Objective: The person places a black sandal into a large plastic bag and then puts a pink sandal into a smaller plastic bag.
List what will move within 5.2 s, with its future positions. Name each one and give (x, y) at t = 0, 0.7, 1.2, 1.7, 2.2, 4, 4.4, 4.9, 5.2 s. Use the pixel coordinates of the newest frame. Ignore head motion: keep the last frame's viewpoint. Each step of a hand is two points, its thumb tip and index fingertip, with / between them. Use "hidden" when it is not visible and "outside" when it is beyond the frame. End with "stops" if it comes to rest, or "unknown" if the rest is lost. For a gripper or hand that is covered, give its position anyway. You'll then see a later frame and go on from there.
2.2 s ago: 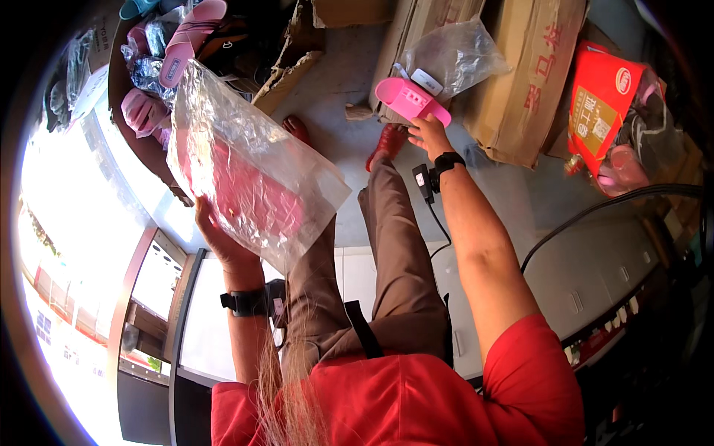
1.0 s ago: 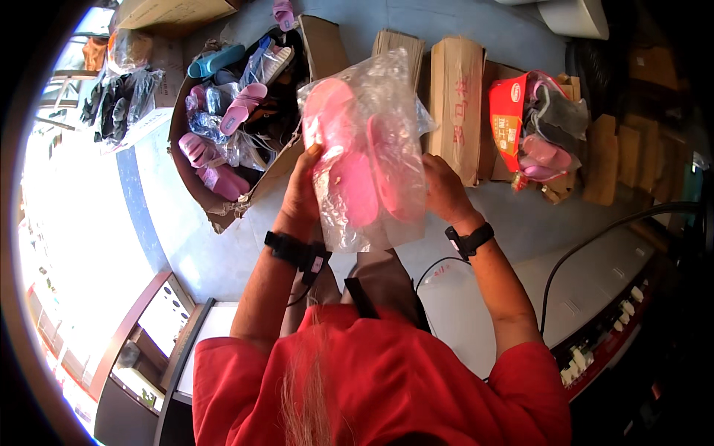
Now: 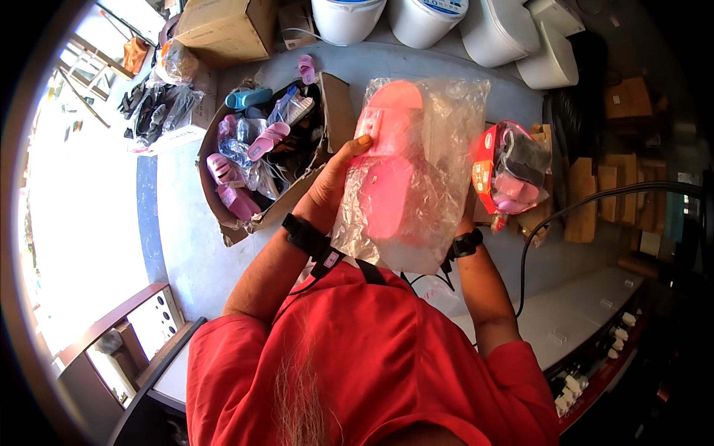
clear plastic bag: (411, 173) (393, 168) (379, 150) (381, 154) (376, 143) (385, 116) (390, 114) (392, 128) (401, 126)
pink slide sandal: hidden (421, 209) (437, 201) (432, 202) (427, 194) (414, 179) (421, 175) (420, 175) (414, 172)
pink slide sandal: (389, 158) (369, 152) (359, 149) (363, 153) (350, 136) (356, 116) (358, 111) (363, 119) (363, 107)
left hand: (366, 136)/(394, 147) (335, 118)/(373, 124) (326, 121)/(368, 123) (329, 124)/(366, 126) (322, 119)/(360, 119) (336, 116)/(358, 111) (340, 115)/(357, 109) (348, 126)/(370, 124) (351, 123)/(380, 120)
right hand: (434, 163)/(420, 152) (429, 163)/(405, 152) (448, 169)/(406, 157) (452, 181)/(414, 173) (455, 211)/(434, 189) (448, 216)/(426, 194) (455, 219)/(445, 189) (452, 218)/(451, 182) (449, 225)/(450, 176)

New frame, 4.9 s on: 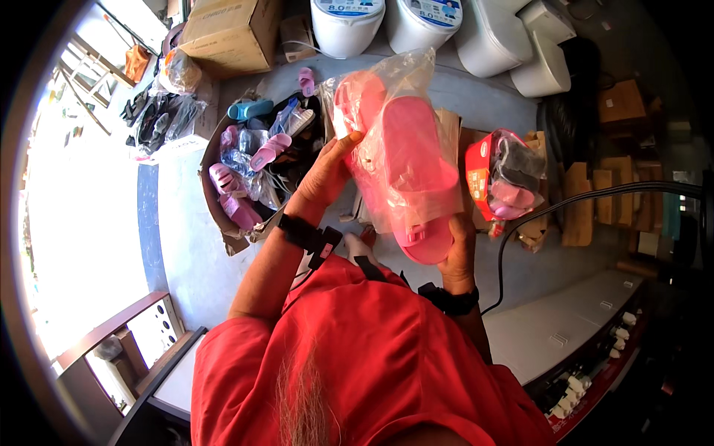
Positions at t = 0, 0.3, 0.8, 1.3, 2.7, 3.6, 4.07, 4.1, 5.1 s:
clear plastic bag: (393, 136) (401, 134) (404, 124) (401, 115) (415, 149) (392, 146) (374, 139) (373, 139) (393, 152)
pink slide sandal: (419, 178) (414, 175) (430, 174) (436, 179) (408, 195) (404, 180) (389, 162) (389, 162) (398, 188)
pink slide sandal: (366, 128) (366, 116) (369, 107) (370, 103) (389, 126) (369, 128) (347, 126) (347, 126) (379, 144)
left hand: (352, 134)/(372, 132) (357, 131)/(382, 129) (355, 122)/(385, 118) (350, 109)/(366, 97) (327, 104)/(395, 97) (340, 109)/(374, 103) (318, 107)/(349, 95) (319, 107)/(349, 95) (357, 128)/(382, 121)
right hand: (450, 216)/(448, 185) (447, 221)/(447, 178) (465, 219)/(468, 175) (466, 230)/(475, 184) (445, 235)/(448, 203) (444, 205)/(451, 192) (422, 223)/(416, 215) (420, 224)/(413, 217) (443, 201)/(446, 179)

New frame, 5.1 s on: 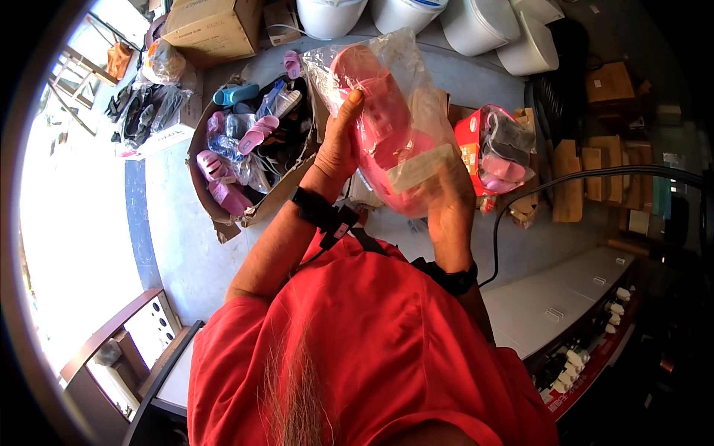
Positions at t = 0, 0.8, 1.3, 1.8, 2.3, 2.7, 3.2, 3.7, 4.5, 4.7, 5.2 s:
clear plastic bag: (390, 117) (393, 115) (396, 118) (400, 121) (408, 127) (408, 128) (409, 130) (393, 124) (413, 132) (415, 133) (405, 119)
pink slide sandal: (396, 154) (398, 151) (398, 155) (402, 158) (401, 161) (404, 161) (403, 163) (407, 159) (415, 170) (417, 169) (409, 159)
pink slide sandal: (376, 109) (381, 107) (386, 112) (389, 115) (396, 115) (395, 116) (391, 119) (373, 119) (389, 121) (392, 119) (377, 111)
left hand: (355, 93)/(378, 88) (362, 92)/(382, 88) (368, 97)/(389, 91) (369, 97)/(389, 95) (381, 97)/(397, 94) (375, 89)/(402, 90) (371, 87)/(405, 90) (338, 82)/(382, 80) (336, 85)/(405, 84) (337, 84)/(407, 83) (331, 79)/(393, 76)
right hand: (443, 164)/(444, 144) (442, 163)/(452, 144) (440, 169)/(456, 136) (434, 172)/(457, 148) (425, 184)/(439, 136) (422, 178)/(434, 133) (407, 178)/(413, 144) (401, 211)/(421, 154) (409, 213)/(418, 185) (414, 209)/(422, 184) (404, 201)/(421, 169)

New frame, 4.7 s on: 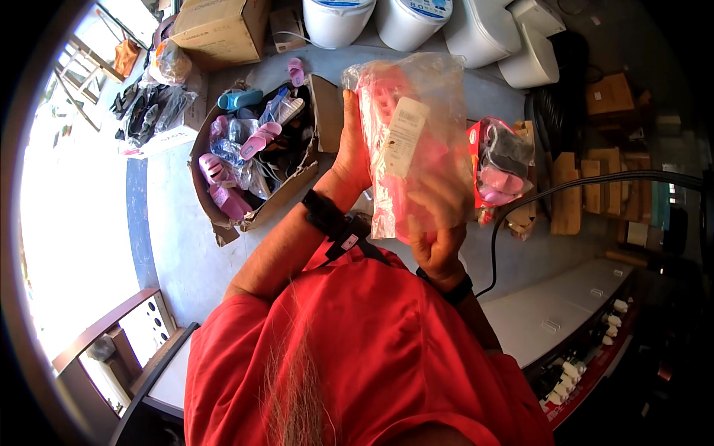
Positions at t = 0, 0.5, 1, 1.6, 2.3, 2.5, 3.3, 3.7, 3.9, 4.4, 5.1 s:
clear plastic bag: (413, 143) (403, 129) (387, 119) (387, 119) (396, 96) (396, 94) (406, 98) (424, 113) (427, 117) (429, 115) (453, 134)
pink slide sandal: (413, 176) (405, 167) (395, 151) (394, 155) (400, 129) (401, 127) (394, 139) (403, 150) (406, 153) (407, 154) (420, 181)
pink slide sandal: (390, 128) (376, 121) (364, 105) (369, 101) (373, 76) (374, 75) (375, 78) (395, 86) (406, 94) (407, 91) (436, 116)
left hand: (338, 93)/(406, 94) (333, 89)/(393, 87) (300, 74)/(369, 65) (307, 74)/(376, 70) (339, 80)/(389, 84) (362, 92)/(377, 79) (369, 106)/(375, 86) (390, 117)/(390, 92) (404, 126)/(399, 95) (408, 154)/(394, 99) (411, 194)/(417, 113)
right hand: (409, 216)/(417, 191) (399, 207)/(416, 176) (418, 207)/(413, 203) (415, 206)/(409, 192) (422, 185)/(418, 172) (420, 183)/(418, 168) (471, 154)/(470, 157) (454, 158)/(452, 122) (446, 150)/(442, 128) (473, 147)/(468, 132) (553, 98)/(538, 93)

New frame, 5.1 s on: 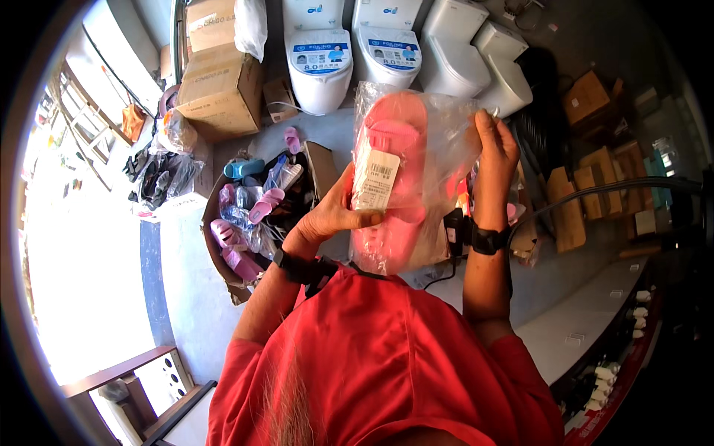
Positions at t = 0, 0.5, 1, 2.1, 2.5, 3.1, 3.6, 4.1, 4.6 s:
clear plastic bag: (408, 167) (392, 163) (388, 163) (385, 166) (383, 168) (375, 164) (370, 163) (363, 165) (363, 170)
pink slide sandal: (389, 210) (383, 199) (380, 203) (383, 203) (378, 204) (370, 203) (369, 206) (366, 209) (365, 215)
pink slide sandal: (393, 156) (374, 147) (371, 150) (372, 155) (370, 156) (361, 155) (358, 151) (353, 149) (351, 153)
left hand: (381, 219)/(380, 157) (376, 196)/(367, 158) (368, 196)/(368, 161) (359, 179)/(371, 158) (350, 166)/(365, 160) (324, 160)/(363, 154) (318, 162)/(354, 155) (314, 163)/(344, 152) (312, 165)/(336, 153)
right hand: (484, 114)/(474, 115) (428, 157)/(438, 138) (414, 168)/(434, 149) (412, 198)/(418, 190) (413, 204)/(409, 200) (393, 232)/(397, 203) (407, 216)/(406, 198) (401, 217)/(396, 195) (391, 222)/(397, 192)

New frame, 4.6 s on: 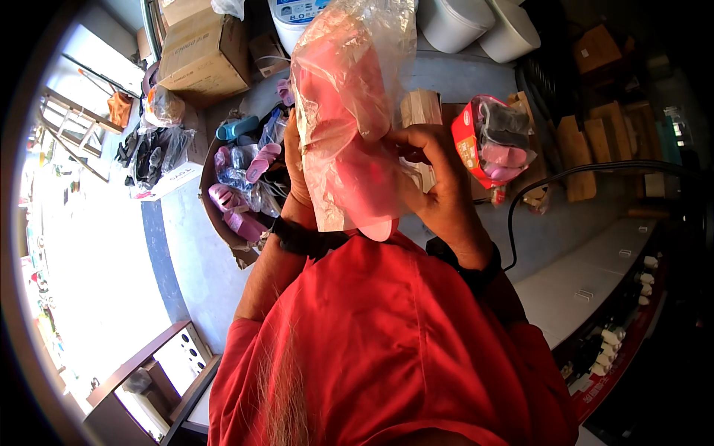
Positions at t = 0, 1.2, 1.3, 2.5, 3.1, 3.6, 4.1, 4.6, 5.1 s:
clear plastic bag: (355, 114) (369, 118) (369, 118) (363, 103) (361, 109) (366, 113) (374, 110) (369, 112) (386, 117)
pink slide sandal: (361, 165) (368, 169) (368, 167) (359, 155) (359, 160) (362, 170) (366, 167) (366, 169) (383, 177)
pink slide sandal: (340, 95) (351, 95) (351, 95) (341, 87) (341, 93) (346, 98) (356, 97) (355, 100) (372, 101)
left hand: (295, 114)/(323, 97) (300, 114)/(341, 97) (300, 114)/(342, 97) (300, 112)/(340, 95) (293, 114)/(331, 100) (301, 118)/(339, 106) (310, 109)/(348, 99) (313, 109)/(348, 100) (330, 113)/(369, 108)
right hand: (392, 174)/(397, 138) (403, 170)/(405, 148) (404, 170)/(404, 147) (378, 183)/(388, 137) (407, 160)/(397, 140) (404, 165)/(400, 145) (400, 151)/(408, 140) (397, 149)/(397, 123) (408, 140)/(388, 127)

